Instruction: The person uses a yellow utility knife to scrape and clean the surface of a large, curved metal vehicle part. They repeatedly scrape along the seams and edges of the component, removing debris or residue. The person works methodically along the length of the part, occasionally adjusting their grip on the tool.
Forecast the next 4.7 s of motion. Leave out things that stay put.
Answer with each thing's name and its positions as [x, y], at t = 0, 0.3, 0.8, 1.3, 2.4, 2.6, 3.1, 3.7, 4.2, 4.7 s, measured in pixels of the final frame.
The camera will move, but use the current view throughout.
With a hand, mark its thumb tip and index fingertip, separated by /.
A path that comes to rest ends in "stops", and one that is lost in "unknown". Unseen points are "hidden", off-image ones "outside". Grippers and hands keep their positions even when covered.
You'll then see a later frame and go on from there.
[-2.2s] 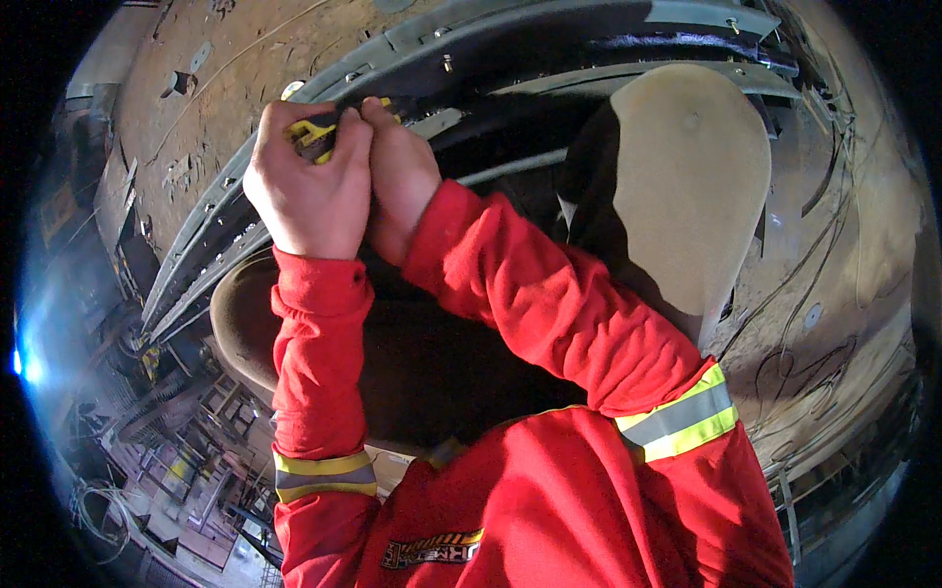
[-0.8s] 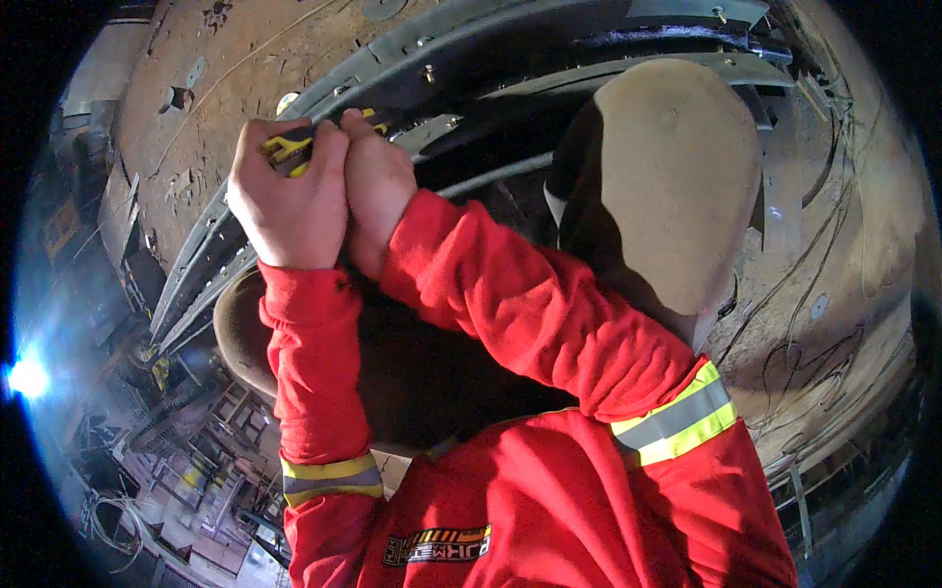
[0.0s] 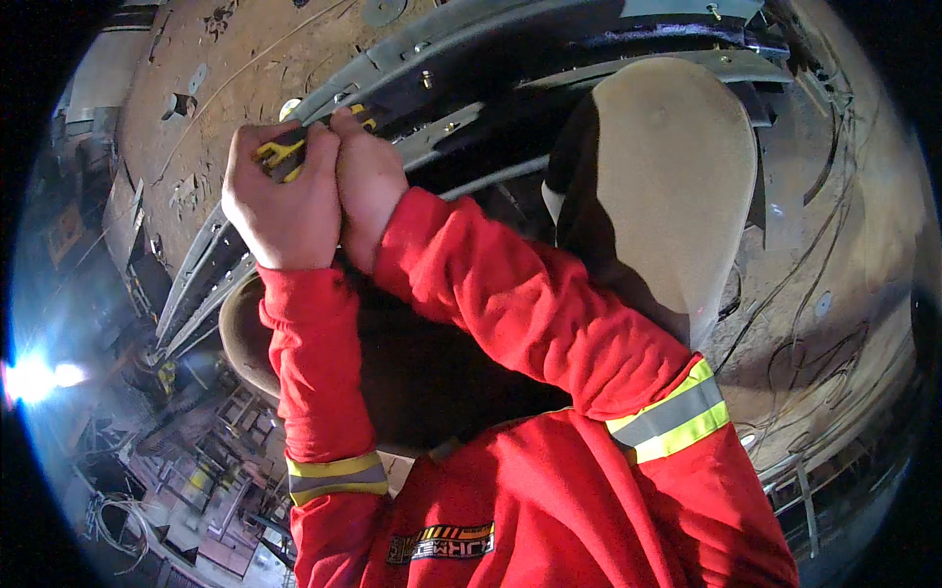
yellow and black utility knife: [305, 138] [301, 144] [295, 132] [277, 116] [257, 89] [209, 76] [291, 173] [377, 167] stops
left hand: [316, 128]/[291, 133] [310, 134]/[285, 142] [301, 121]/[276, 127] [291, 103]/[261, 111] [261, 73]/[238, 81] [185, 75]/[170, 84] [322, 232]/[274, 186] [390, 218]/[355, 160] [392, 218]/[349, 162] [393, 215]/[357, 161]
right hand: [344, 111]/[302, 141] [338, 114]/[298, 144] [327, 105]/[289, 130] [315, 90]/[274, 123] [298, 61]/[249, 100] [218, 65]/[203, 99] [302, 183]/[329, 172] [432, 92]/[424, 64] stops

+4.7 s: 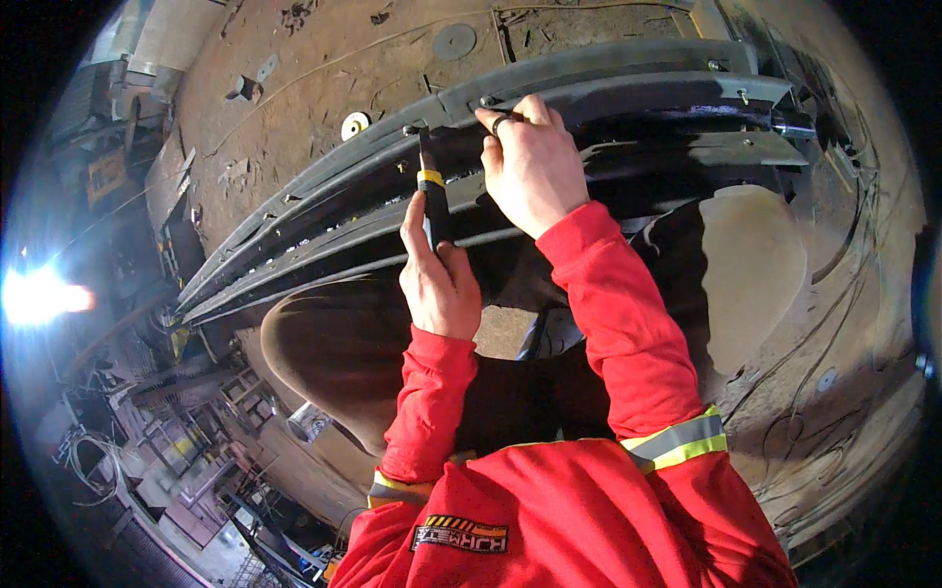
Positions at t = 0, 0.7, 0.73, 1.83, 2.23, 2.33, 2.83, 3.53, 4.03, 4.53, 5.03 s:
yellow and black utility knife: [433, 201] [430, 199] [430, 199] [451, 215] [406, 222] [407, 228] [418, 199] [408, 168] [387, 166] [373, 123] [289, 79]
left hand: [439, 247]/[417, 194] [442, 246]/[414, 195] [442, 246]/[415, 195] [458, 255]/[436, 215] [403, 263]/[393, 227] [404, 268]/[392, 229] [414, 238]/[408, 210] [402, 208]/[403, 187] [386, 187]/[383, 156] [359, 151]/[365, 118] [248, 143]/[238, 98]
right hand: [493, 142]/[486, 113] [488, 147]/[484, 120] [488, 147]/[483, 120] [499, 134]/[489, 111] [452, 178]/[452, 182] [438, 183]/[433, 193] [426, 181]/[408, 187] [421, 159]/[395, 158] [400, 142]/[383, 134] [380, 126]/[364, 110] [287, 77]/[269, 101]

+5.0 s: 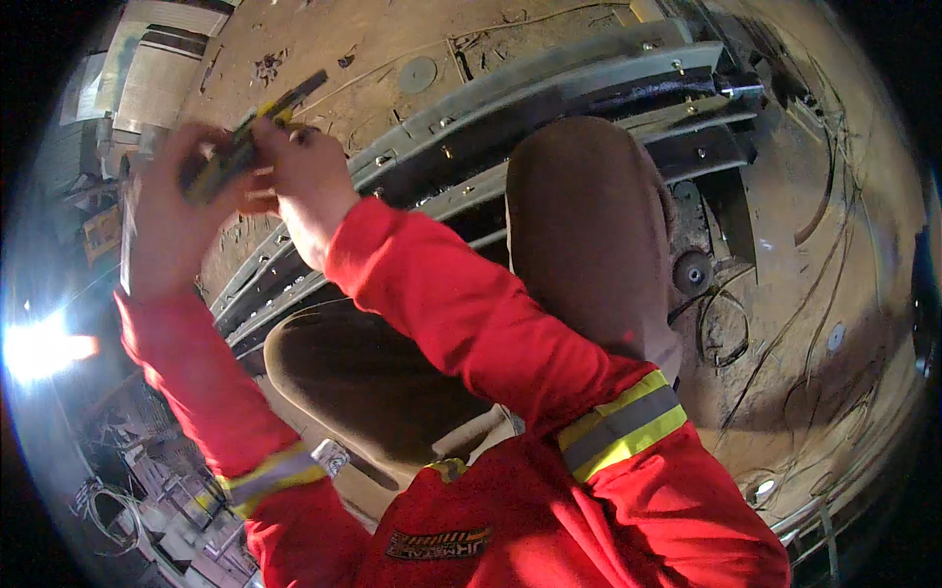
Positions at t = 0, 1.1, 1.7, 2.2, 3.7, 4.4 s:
yellow and black utility knife: [246, 138] [338, 330] [407, 273] [408, 265] [405, 254] [388, 315]
left hand: [218, 199]/[205, 160] [349, 365]/[322, 328] [407, 302]/[397, 257] [407, 287]/[401, 249] [403, 269]/[397, 245] [394, 342]/[379, 300]
right hand: [244, 137]/[232, 160] [502, 219]/[463, 155] [542, 197]/[515, 126] [536, 190]/[518, 125] [522, 192]/[515, 129] [423, 161]/[432, 100]

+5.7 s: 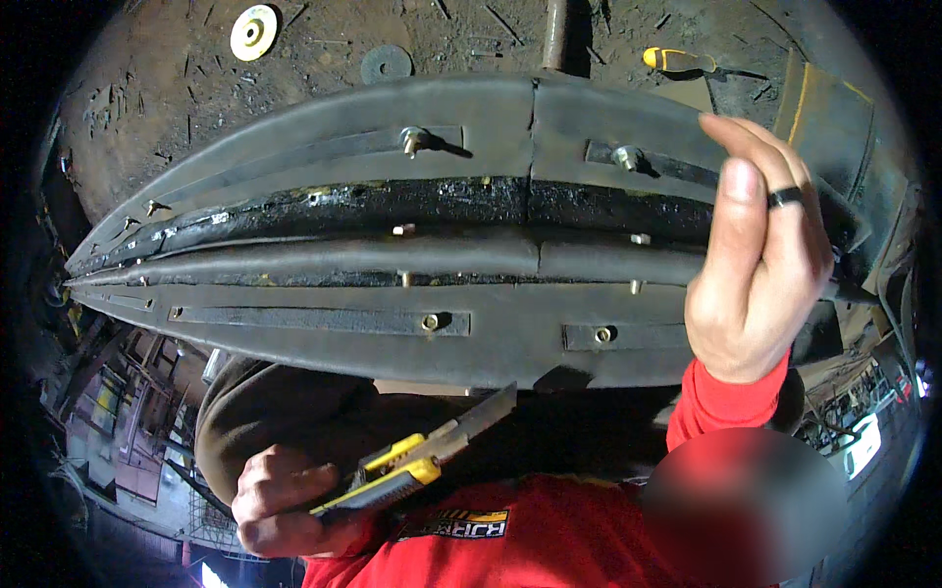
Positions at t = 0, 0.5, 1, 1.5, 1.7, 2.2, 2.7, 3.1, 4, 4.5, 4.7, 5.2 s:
yellow and black utility knife: [395, 467] [326, 489] [405, 414] [411, 406] [414, 411] [414, 419] [436, 413] [486, 419] [497, 418] [494, 450] [497, 453] [505, 436]
left hand: [359, 520]/[313, 520] [323, 568]/[267, 532] [401, 480]/[311, 429] [411, 474]/[304, 419] [415, 479]/[311, 423] [417, 491]/[317, 424] [459, 465]/[334, 394] [538, 449]/[386, 404] [532, 438]/[414, 406] [508, 463]/[450, 439] [510, 468]/[446, 441] [516, 439]/[472, 401]
right hand: [752, 164]/[723, 121] [759, 179]/[720, 123] [731, 159]/[712, 119] [712, 152]/[710, 113] [714, 152]/[712, 114] [705, 157]/[709, 114] [707, 155]/[715, 117] [699, 147]/[710, 111] [698, 132]/[719, 110] [699, 138]/[719, 127] [699, 133]/[719, 127] [710, 135]/[729, 133]

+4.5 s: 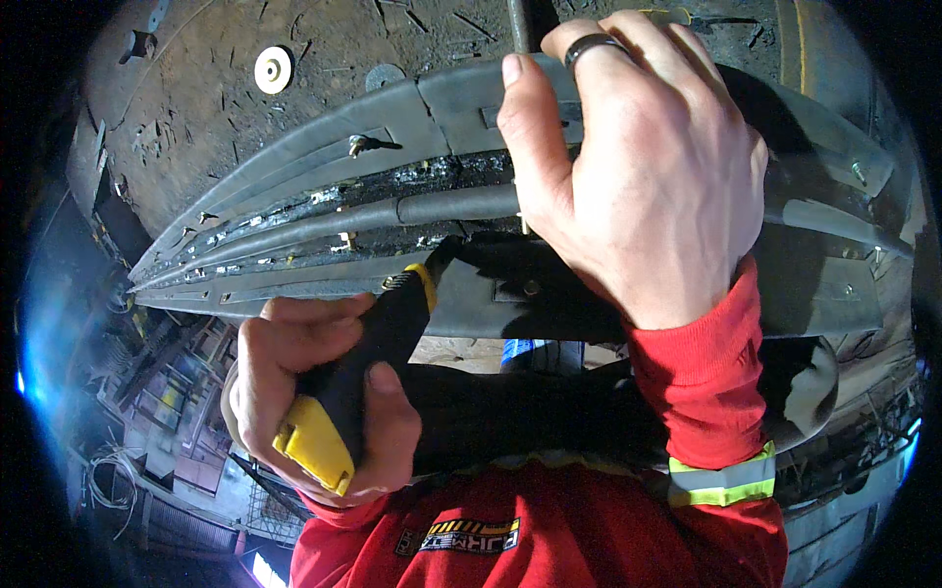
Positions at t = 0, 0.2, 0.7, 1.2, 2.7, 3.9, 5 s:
yellow and black utility knife: [371, 353] [368, 353] [376, 341] [369, 356] [340, 270] [357, 265] [336, 328]
left hand: [384, 367]/[336, 335] [378, 368]/[330, 334] [388, 347]/[347, 307] [385, 363]/[343, 323] [301, 240]/[308, 241] [339, 228]/[329, 242] [326, 305]/[327, 294]
right hand: [545, 79]/[571, 60] [552, 75]/[580, 61] [558, 71]/[592, 63] [556, 67]/[595, 62] [473, 30]/[522, 20] [524, 35]/[571, 55] [524, 37]/[571, 53]

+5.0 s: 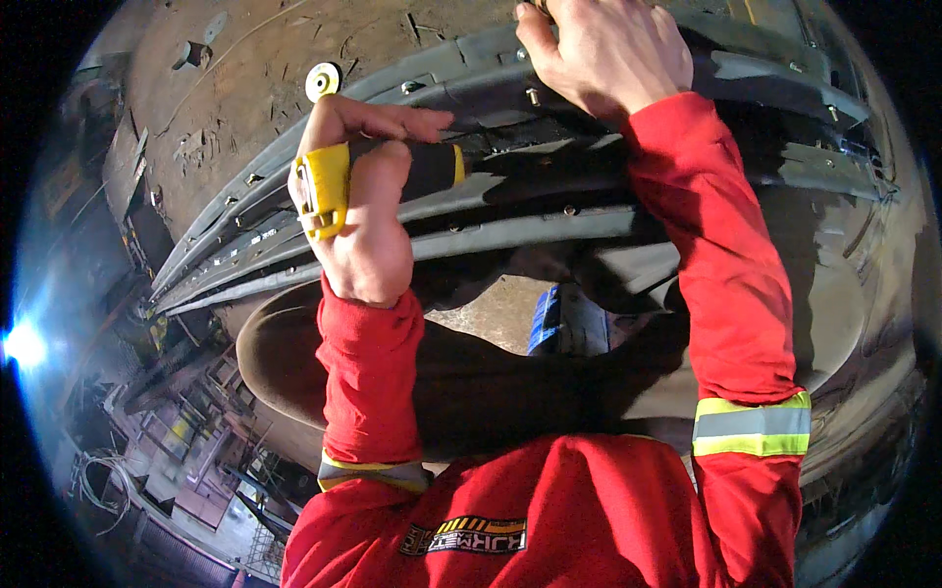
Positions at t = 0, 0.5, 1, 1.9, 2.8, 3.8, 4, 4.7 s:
yellow and black utility knife: [395, 172] [402, 179] [408, 192] [354, 225] [400, 237] [418, 217] stops
left hand: [391, 149]/[397, 132] [403, 160]/[418, 145] [406, 172]/[422, 151] [330, 216]/[349, 181] [406, 209]/[400, 181] [414, 196]/[418, 170] [410, 203]/[410, 174] [422, 207]/[421, 184]

